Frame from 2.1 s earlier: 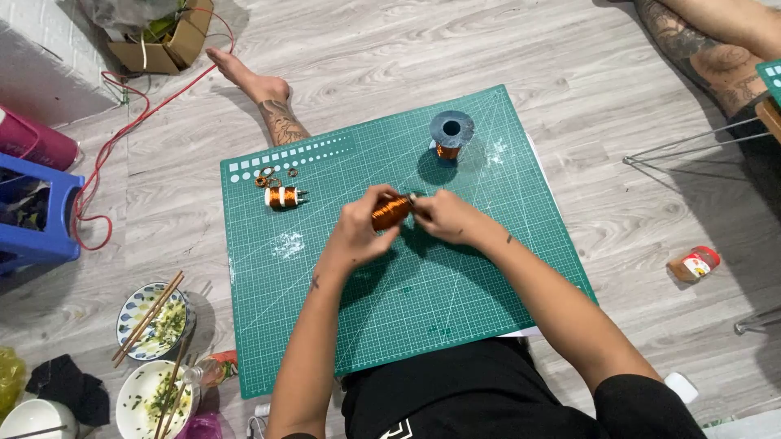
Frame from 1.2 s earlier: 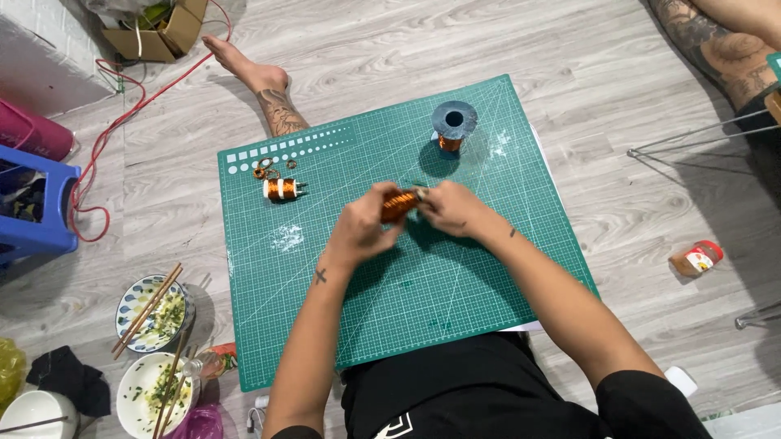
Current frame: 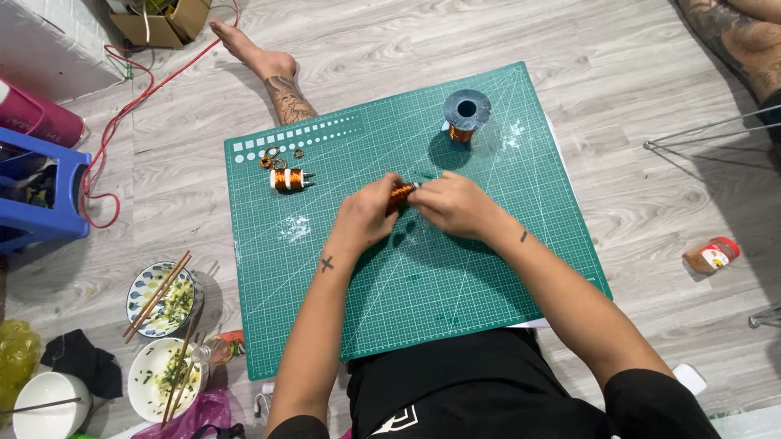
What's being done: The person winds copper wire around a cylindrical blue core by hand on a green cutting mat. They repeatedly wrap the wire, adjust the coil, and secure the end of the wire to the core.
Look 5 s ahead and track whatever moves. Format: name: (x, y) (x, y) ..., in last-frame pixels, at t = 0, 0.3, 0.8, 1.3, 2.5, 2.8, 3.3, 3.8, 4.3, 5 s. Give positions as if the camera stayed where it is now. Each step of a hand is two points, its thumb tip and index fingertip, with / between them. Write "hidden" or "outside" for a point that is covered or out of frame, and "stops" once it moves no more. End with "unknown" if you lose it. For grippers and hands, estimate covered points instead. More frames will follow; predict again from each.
spindle-shaped copper wire coil: (398, 195) (430, 220) (389, 186) (405, 203) (414, 248) (424, 266) (416, 254) (417, 254) (400, 236) (400, 245)
blue spool of copper wire: (465, 118) (465, 118) (465, 118) (465, 118) (465, 118) (465, 118) (465, 118) (465, 118) (477, 153) (489, 183)
left hand: (393, 214)/(398, 180) (425, 231)/(435, 202) (386, 198)/(386, 172) (410, 213)/(408, 187) (401, 252)/(404, 239) (409, 268)/(414, 253) (410, 259)/(411, 241) (407, 262)/(410, 242) (392, 247)/(391, 227) (394, 255)/(395, 235)
right hand: (415, 205)/(414, 202) (437, 168)/(430, 173) (409, 223)/(413, 223) (432, 192)/(424, 189) (428, 269)/(429, 269) (435, 236)/(431, 243) (436, 236)/(433, 245) (431, 265)/(434, 269) (415, 271)/(417, 272) (416, 243)/(416, 245)

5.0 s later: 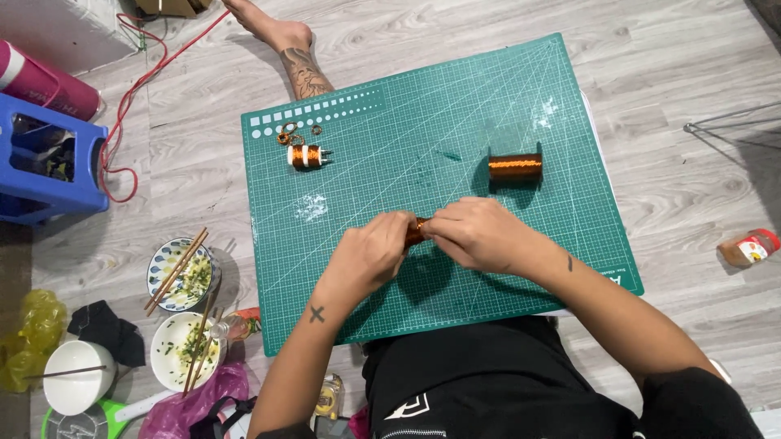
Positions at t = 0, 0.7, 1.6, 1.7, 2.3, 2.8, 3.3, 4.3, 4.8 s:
spindle-shaped copper wire coil: (415, 230) (400, 217) (417, 235) (419, 240) (376, 202) (384, 201) (367, 194) (384, 187) (417, 215)
blue spool of copper wire: (515, 167) (462, 202) hidden hidden (394, 235) (404, 234) (425, 190) (481, 165) (481, 165)
left hand: (408, 240)/(410, 220) (396, 230)/(392, 208) (407, 243)/(409, 220) (409, 246)/(414, 220) (391, 216)/(387, 180) (396, 212)/(394, 172) (382, 199)/(377, 164) (397, 198)/(394, 161) (405, 228)/(415, 196)
right hand: (432, 230)/(432, 231) (423, 241)/(419, 244) (432, 208)/(429, 220) (430, 201)/(422, 215) (415, 242)/(427, 179) (401, 265)/(408, 205) (440, 224)/(443, 173) (420, 206)/(407, 189) (428, 203)/(427, 205)

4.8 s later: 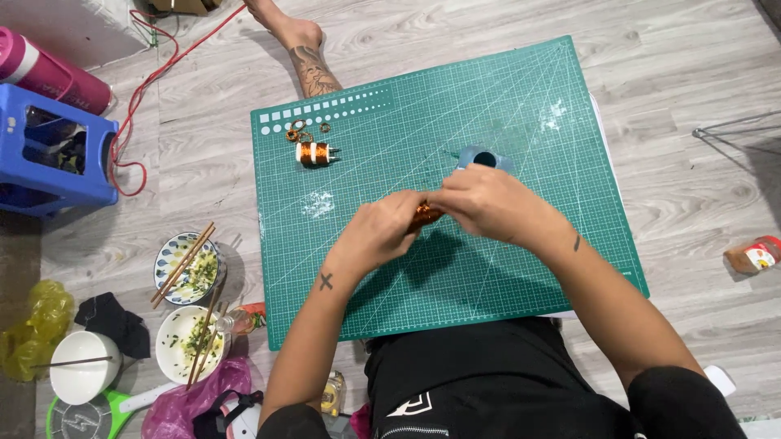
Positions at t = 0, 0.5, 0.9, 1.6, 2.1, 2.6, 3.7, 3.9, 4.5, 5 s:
spindle-shaped copper wire coil: (423, 213) (423, 221) (368, 176) (279, 157) (255, 164) (136, 205) (25, 368) (56, 280) (406, 143) (430, 192)
blue spool of copper wire: (483, 162) (470, 170) (461, 175) (485, 135) (489, 122) (535, 110) (546, 98) (542, 99) (555, 93) (555, 93)
left hand: (411, 226)/(422, 195) (418, 233)/(426, 187) (394, 187)/(384, 152) (304, 162)/(295, 148) (281, 164)/(273, 154) (150, 189)/(141, 187) outside/(15, 371) (33, 281)/(15, 256) (444, 164)/(431, 107) (429, 203)/(426, 163)
right hand: (435, 201)/(434, 203) (435, 171)/(431, 178) (456, 181)/(446, 158) (491, 158)/(515, 89) (468, 122)/(519, 64) (521, 111)/(565, 48) (529, 104)/(575, 44) (515, 106)/(566, 41) (499, 168)/(463, 158) (499, 202)/(471, 199)

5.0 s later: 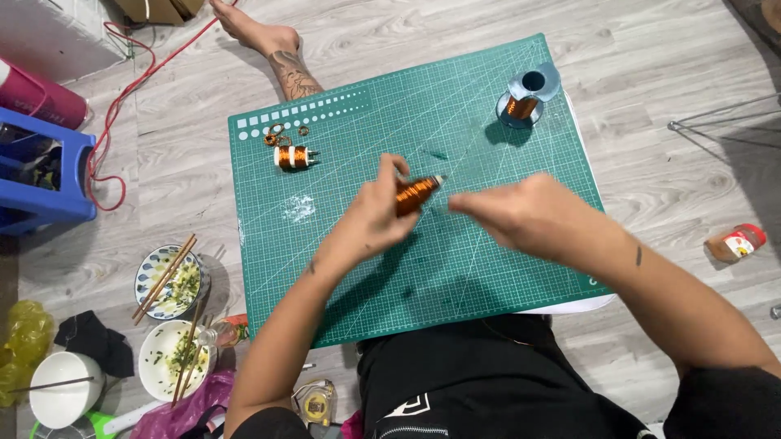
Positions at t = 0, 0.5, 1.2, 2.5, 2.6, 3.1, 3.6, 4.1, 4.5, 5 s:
spindle-shaped copper wire coil: (412, 196) (411, 200) (417, 225) (422, 213) (434, 227) (422, 209) (409, 176) (399, 184) (422, 202) (398, 185)
left hand: (412, 207)/(407, 168) (399, 219)/(399, 187) (408, 232)/(408, 213) (409, 226)/(411, 204) (421, 226)/(424, 218) (408, 222)/(409, 205) (401, 196)/(397, 171) (401, 196)/(392, 173) (412, 212)/(415, 194) (401, 199)/(405, 163)
right hand: (477, 203)/(450, 201) (460, 255)/(441, 249) (458, 263)/(431, 257) (451, 256)/(434, 247) (455, 237)/(443, 238) (451, 247)/(444, 249) (441, 215)/(428, 210) (428, 209)/(418, 202) (440, 172)/(435, 174) (439, 189)/(421, 185)

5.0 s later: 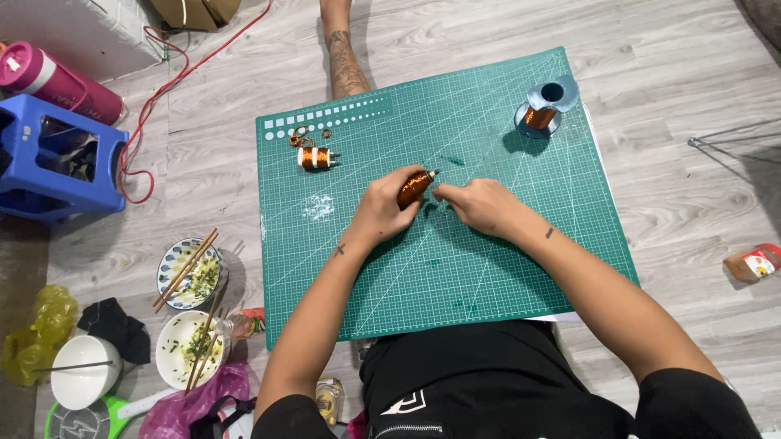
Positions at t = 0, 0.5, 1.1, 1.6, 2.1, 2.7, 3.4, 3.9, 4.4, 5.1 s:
spindle-shaped copper wire coil: (414, 189) (414, 186) (450, 146) (472, 118) (487, 119) (485, 115) stops
left hand: (416, 203)/(421, 168) (416, 200)/(421, 167) (443, 147)/(462, 143) (481, 133)/(485, 125) (459, 141)/(488, 122) (454, 253)/(458, 243) (457, 176)/(469, 156) (490, 148)/(507, 129) (474, 142)/(497, 118) (470, 194)/(467, 166)
right hand: (452, 195)/(435, 191) (447, 195)/(439, 195) (462, 190)/(470, 194) (518, 171)/(522, 178) (533, 269)/(533, 270) (463, 326)/(471, 308) (495, 140)/(510, 144) (495, 162)/(492, 166) (471, 178)/(463, 184) (470, 182)/(464, 177)

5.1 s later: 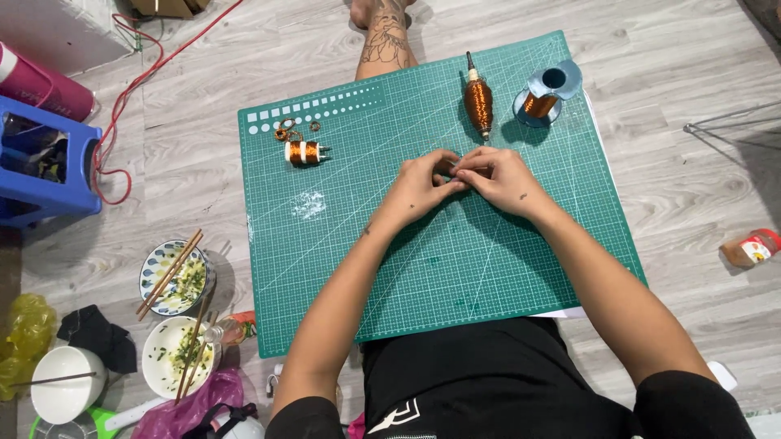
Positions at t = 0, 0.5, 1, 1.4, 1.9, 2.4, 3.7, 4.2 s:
left hand: (461, 188)/(457, 160) (430, 180)/(435, 156) (369, 183)/(378, 175) (359, 193)/(369, 182) (337, 225)/(322, 244) (404, 173)/(402, 157) (382, 208)/(382, 221) (255, 239)/(250, 239)
right hand: (461, 177)/(454, 171) (512, 142)/(473, 121) (491, 142)/(459, 132) (447, 175)/(424, 143) (440, 179)/(435, 157) (430, 183)/(431, 178) (423, 181)/(432, 184) (443, 170)/(438, 167)

